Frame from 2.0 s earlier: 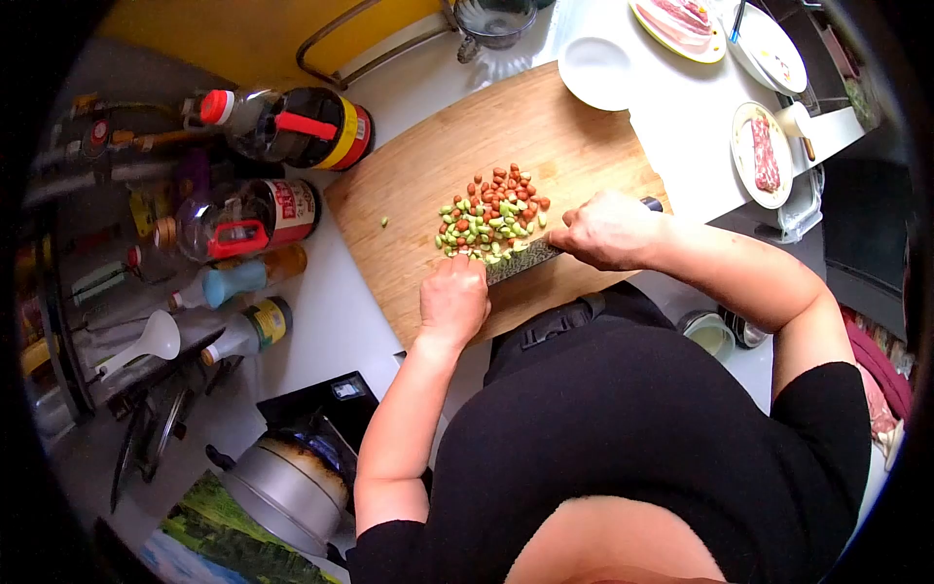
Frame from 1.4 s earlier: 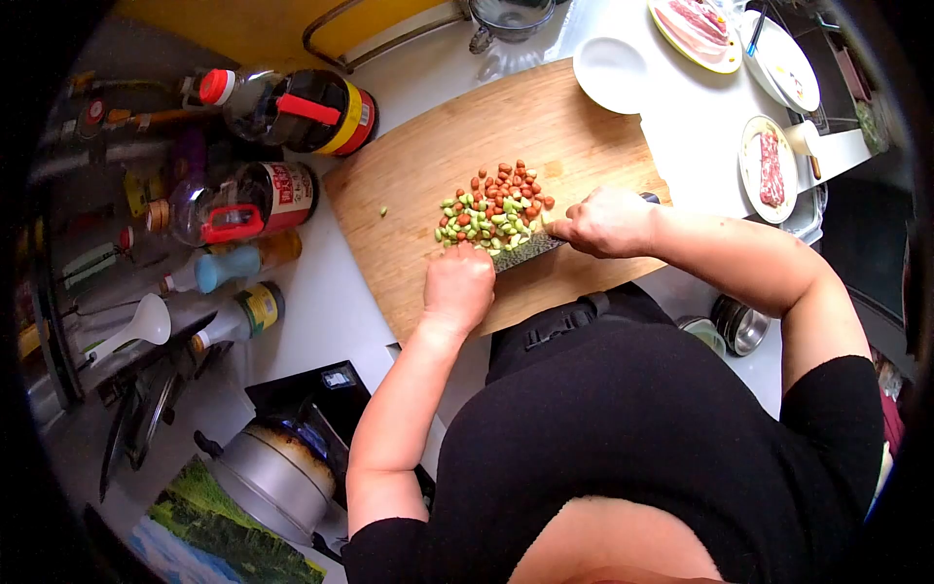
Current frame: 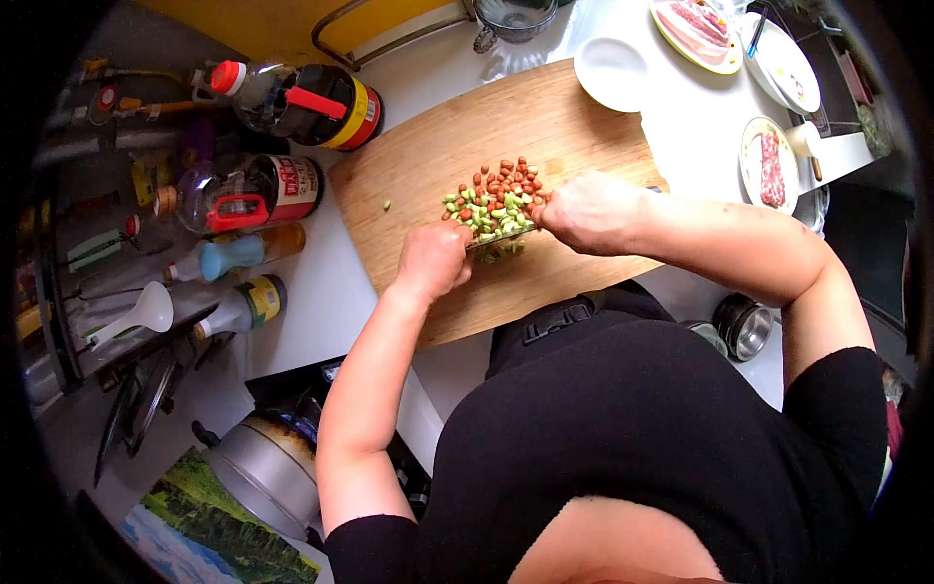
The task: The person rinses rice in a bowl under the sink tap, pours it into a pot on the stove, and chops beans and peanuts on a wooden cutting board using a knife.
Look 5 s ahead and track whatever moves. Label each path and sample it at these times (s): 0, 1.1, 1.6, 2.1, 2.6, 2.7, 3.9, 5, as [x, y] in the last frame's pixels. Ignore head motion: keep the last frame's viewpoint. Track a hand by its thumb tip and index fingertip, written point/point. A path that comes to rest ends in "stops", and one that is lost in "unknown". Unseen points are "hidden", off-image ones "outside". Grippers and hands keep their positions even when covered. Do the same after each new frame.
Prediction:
kitchen knife with black handle: [520, 232] [543, 236] [525, 235] [531, 228] [537, 239] [541, 239] [510, 229] [532, 232]
left hand: [460, 257]/[458, 252] [472, 257]/[470, 254] [455, 252]/[456, 244] [461, 246]/[460, 241] [463, 248]/[461, 244] [466, 248]/[465, 245] [449, 244]/[450, 232] [460, 250]/[459, 243]
right hand: [564, 227]/[562, 221] [579, 238]/[577, 230] [565, 234]/[569, 230] [568, 230]/[568, 224] [576, 246]/[577, 238] [578, 245]/[580, 238] [555, 234]/[565, 234] [569, 237]/[572, 229]

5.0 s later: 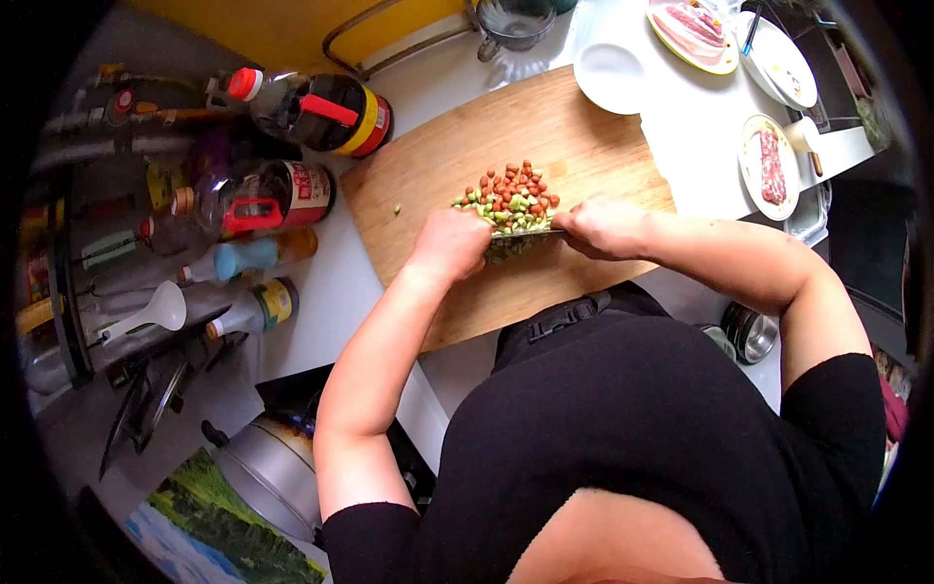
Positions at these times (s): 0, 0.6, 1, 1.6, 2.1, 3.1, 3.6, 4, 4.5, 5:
kitchen knife with black handle: [537, 232] [519, 252] [545, 253] [528, 256] [516, 256] [532, 241] [509, 232] [539, 229] [517, 240] [512, 235]
left hand: [468, 251]/[467, 244] [457, 264]/[459, 253] [481, 264]/[481, 268] [464, 274]/[467, 265] [455, 271]/[457, 260] [462, 258]/[463, 249] [451, 242]/[452, 233] [468, 251]/[467, 247] [451, 253]/[452, 245] [451, 255]/[442, 239]
right hand: [573, 236]/[575, 228] [561, 260]/[561, 251] [580, 258]/[575, 245] [569, 263]/[565, 251] [556, 260]/[562, 255] [567, 244]/[571, 235] [549, 234]/[561, 234] [570, 232]/[566, 224] [559, 247]/[565, 244] [559, 240]/[570, 233]

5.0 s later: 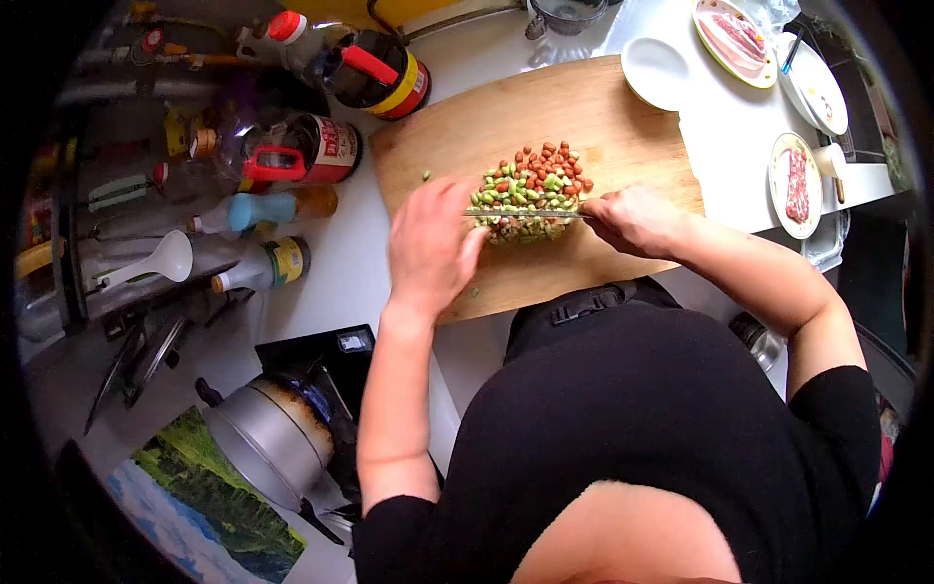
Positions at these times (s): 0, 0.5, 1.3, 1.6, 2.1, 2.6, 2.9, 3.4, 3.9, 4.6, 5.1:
kitchen knife with black handle: [546, 213] [536, 210] [558, 209] [566, 189] [551, 137] [559, 137] [567, 136] [545, 137] [571, 140] [566, 149] [549, 151]
left hand: [486, 223]/[481, 205] [496, 245]/[493, 236] [412, 182]/[420, 170] [432, 178]/[441, 166] [483, 156]/[486, 147] [485, 155]/[491, 148] [492, 145]/[498, 139] [479, 157]/[483, 150] [497, 149]/[499, 147] [497, 159]/[499, 154] [482, 167]/[485, 159]
right hand: [593, 223]/[604, 218] [592, 229]/[588, 220] [613, 233]/[610, 223] [624, 214]/[618, 203] [595, 130]/[610, 131] [589, 140]/[599, 135] [600, 147]/[605, 138] [579, 133]/[594, 131] [604, 151]/[607, 142] [602, 161]/[604, 151] [592, 155]/[598, 153]

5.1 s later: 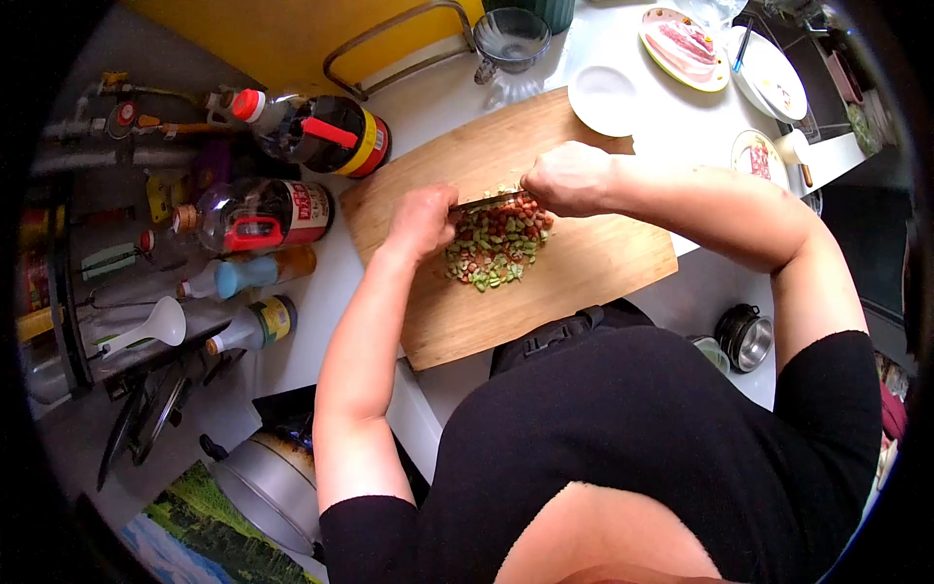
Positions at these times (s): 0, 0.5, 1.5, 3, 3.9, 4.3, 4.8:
kitchen knife with black handle: [505, 197] [526, 198] [510, 204] [521, 218] [515, 234] [527, 238] [507, 248]
left hand: [445, 219]/[446, 211] [456, 220]/[459, 212] [447, 227]/[450, 220] [454, 243]/[458, 232] [455, 257]/[460, 243] [461, 253]/[463, 245] [451, 262]/[454, 252]
right hand: [545, 197]/[551, 193] [557, 200]/[561, 191] [544, 203]/[550, 195] [549, 220]/[552, 212] [555, 234]/[559, 232] [559, 243]/[566, 237] [556, 249]/[567, 247]

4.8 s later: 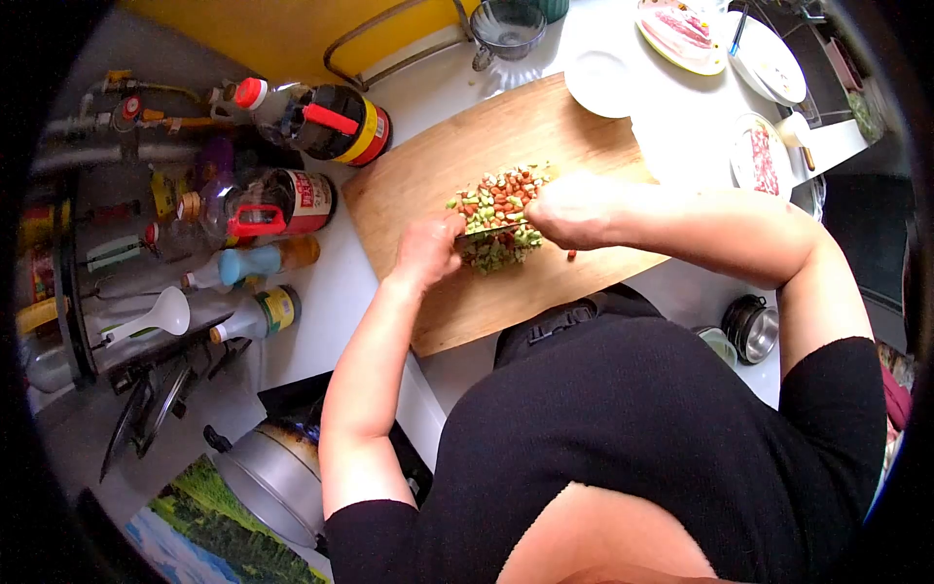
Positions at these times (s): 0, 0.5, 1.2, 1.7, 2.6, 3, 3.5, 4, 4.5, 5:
kitchen knife with black handle: [508, 229] [538, 233] [527, 243] [519, 244] [535, 240] [556, 259] [551, 246] [556, 239] [543, 237] [551, 229]
left hand: [453, 245]/[455, 235] [476, 242]/[476, 241] [461, 255]/[465, 248] [456, 263]/[456, 254] [462, 268]/[461, 261] [489, 290]/[493, 279] [486, 277]/[491, 267] [493, 275]/[499, 264] [479, 266]/[482, 253] [483, 252]/[488, 242]
right hand: [556, 228]/[567, 226] [568, 234]/[570, 228] [559, 247]/[566, 239] [558, 246]/[561, 238] [581, 242]/[556, 204] [595, 261]/[601, 243] [593, 243]/[595, 231] [595, 241]/[594, 228] [585, 236]/[588, 227] [591, 233]/[589, 223]

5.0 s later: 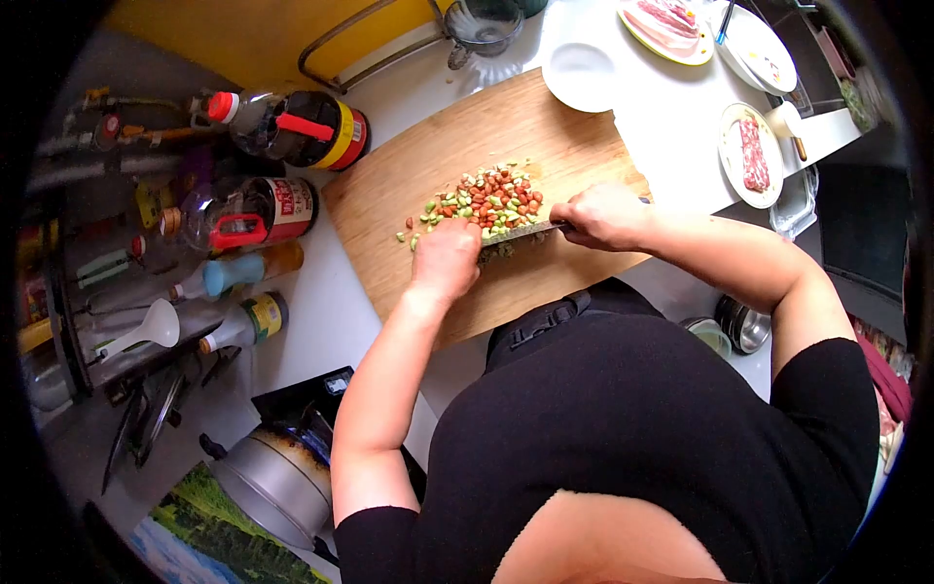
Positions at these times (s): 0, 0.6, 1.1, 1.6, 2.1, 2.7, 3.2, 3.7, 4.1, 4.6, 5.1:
kitchen knife with black handle: [531, 229] [538, 225] [524, 217] [521, 212] [537, 207] [529, 204] [518, 200] [518, 195] [528, 192] [511, 188] [521, 185]
left hand: [463, 255]/[468, 244] [467, 242]/[472, 235] [455, 244]/[462, 234] [452, 233]/[454, 224] [470, 226]/[476, 218] [459, 223]/[464, 215] [447, 221]/[451, 207] [451, 215]/[455, 206] [464, 208]/[466, 204] [450, 213]/[453, 200] [448, 205]/[455, 193]
right hand: [573, 232]/[570, 221] [573, 229]/[570, 216] [557, 215]/[563, 206] [555, 215]/[566, 207] [573, 213]/[570, 203] [566, 208]/[571, 199] [554, 202]/[567, 197] [555, 199]/[567, 190] [569, 194]/[574, 183] [551, 188]/[567, 181] [553, 189]/[562, 180]

